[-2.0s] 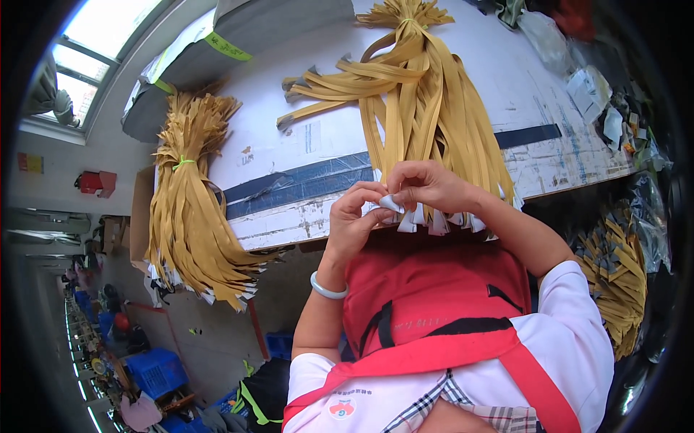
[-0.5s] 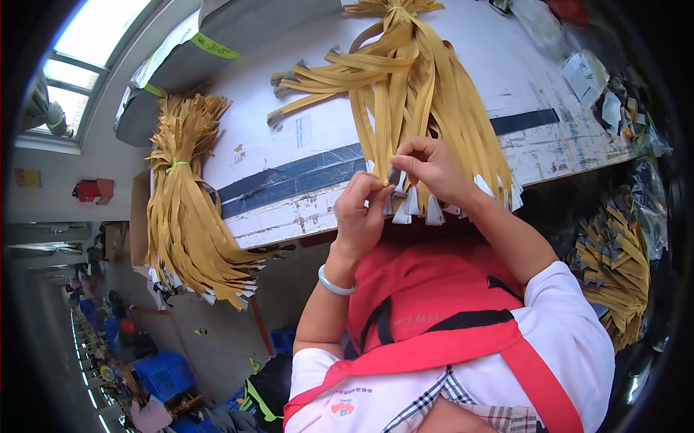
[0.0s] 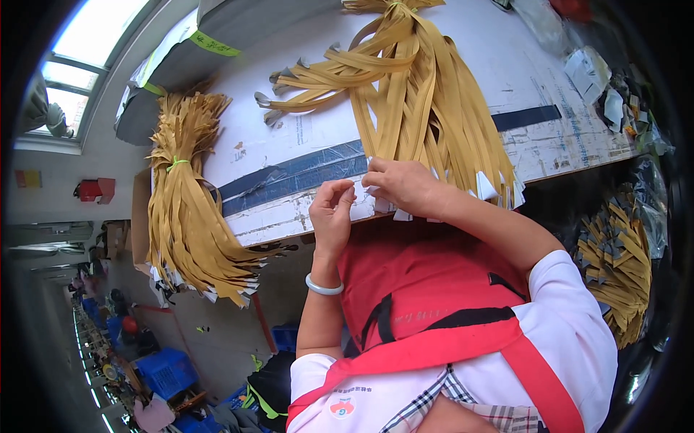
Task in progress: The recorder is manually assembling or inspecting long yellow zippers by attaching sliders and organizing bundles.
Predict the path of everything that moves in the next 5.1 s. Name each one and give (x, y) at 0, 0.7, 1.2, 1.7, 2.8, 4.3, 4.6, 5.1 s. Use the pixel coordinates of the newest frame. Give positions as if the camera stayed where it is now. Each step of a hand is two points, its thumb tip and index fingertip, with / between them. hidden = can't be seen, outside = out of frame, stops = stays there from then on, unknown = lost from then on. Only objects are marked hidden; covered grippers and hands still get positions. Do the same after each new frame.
yellow zipper with grey end tab: (393, 100) (389, 104) (396, 96) (399, 93) (346, 70) hidden hidden hidden
left hand: (350, 189)/(350, 185) (365, 191)/(365, 185) (381, 183)/(373, 171) (378, 172)/(372, 170) (258, 159)/(251, 153) (404, 177)/(402, 164) (395, 164)/(392, 161) (393, 174)/(390, 170)
right hand: (374, 193)/(374, 185) (382, 191)/(382, 185) (384, 171)/(386, 169) (387, 178)/(391, 172) (417, 148)/(424, 156) (415, 174)/(419, 169) (406, 161)/(410, 159) (410, 155)/(412, 159)

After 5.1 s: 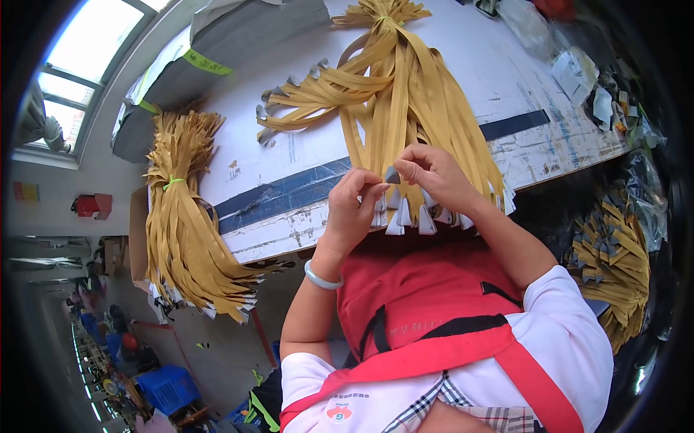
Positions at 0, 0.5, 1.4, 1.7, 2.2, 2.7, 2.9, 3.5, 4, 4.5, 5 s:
yellow zipper with grey end tab: (399, 100) (337, 69) hidden hidden hidden hidden hidden hidden hidden hidden hidden
yellow zipper with grey end tab: hidden hidden (389, 100) (388, 100) (389, 101) (384, 104) (386, 102) (346, 63) hidden hidden hidden
left hand: (382, 187)/(379, 183) (281, 175)/(273, 169) (366, 186)/(360, 177) (374, 193)/(367, 181) (362, 187)/(362, 187) (370, 193)/(369, 193) (373, 196)/(370, 199) (344, 202)/(344, 197) (365, 209)/(362, 201) (374, 203)/(365, 198) (366, 191)/(362, 188)
right hand: (397, 168)/(399, 171) (412, 169)/(420, 172) (373, 186)/(375, 184) (383, 187)/(382, 185) (372, 187)/(377, 182) (379, 183)/(384, 182) (386, 175)/(393, 178) (371, 217)/(368, 210) (373, 206)/(375, 202) (373, 198)/(379, 193) (375, 193)/(381, 192)

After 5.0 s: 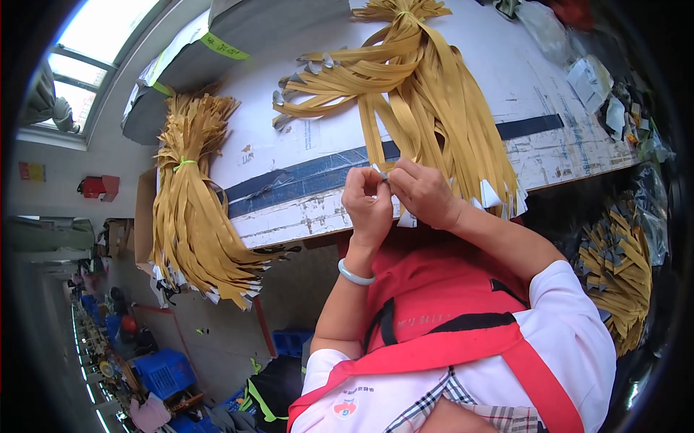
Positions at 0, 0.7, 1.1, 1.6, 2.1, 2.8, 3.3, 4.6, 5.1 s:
yellow zipper with grey end tab: (397, 106) (405, 108) (394, 109) (338, 84) hidden hidden hidden hidden hidden
yellow zipper with grey end tab: (367, 109) (367, 109) (367, 109) (367, 109) (363, 112) (380, 101) (381, 99) (369, 107) (357, 109)
left hand: (383, 182)/(379, 179) (399, 187)/(397, 185) (387, 188)/(384, 190) (271, 149)/(272, 141) (376, 187)/(375, 178) (372, 169)/(372, 171) (378, 178)/(375, 166) (319, 167)/(313, 164) (380, 210)/(380, 205)
right hand: (393, 184)/(399, 184) (399, 178)/(404, 177) (405, 168)/(410, 171) (422, 133)/(424, 145) (399, 181)/(406, 185) (381, 177)/(381, 166) (384, 172)/(390, 171) (415, 164)/(419, 168) (440, 221)/(438, 217)

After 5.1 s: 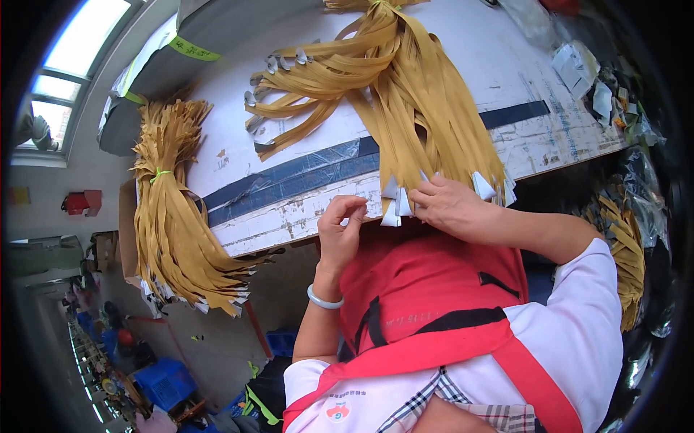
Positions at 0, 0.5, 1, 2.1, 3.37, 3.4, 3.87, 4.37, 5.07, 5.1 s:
yellow zipper with grey end tab: hidden hidden hidden hidden (403, 105) (404, 105) (400, 97) (396, 88) (350, 82) (341, 84)
left hand: (363, 208)/(363, 203) (394, 230)/(393, 218) (385, 221)/(378, 210) (380, 210)/(376, 203) (410, 194)/(406, 188) (408, 192)/(405, 186) (393, 178)/(389, 173) (396, 164)/(392, 164) (268, 147)/(267, 144) (255, 152)/(252, 147)
right hand: (426, 217)/(424, 213) (410, 225)/(412, 217) (387, 208)/(387, 207) (389, 192)/(386, 190) (424, 164)/(423, 162) (421, 166)/(421, 164) (404, 182)/(407, 171) (398, 157)/(406, 153) (421, 127)/(427, 136) (419, 139)/(425, 145)

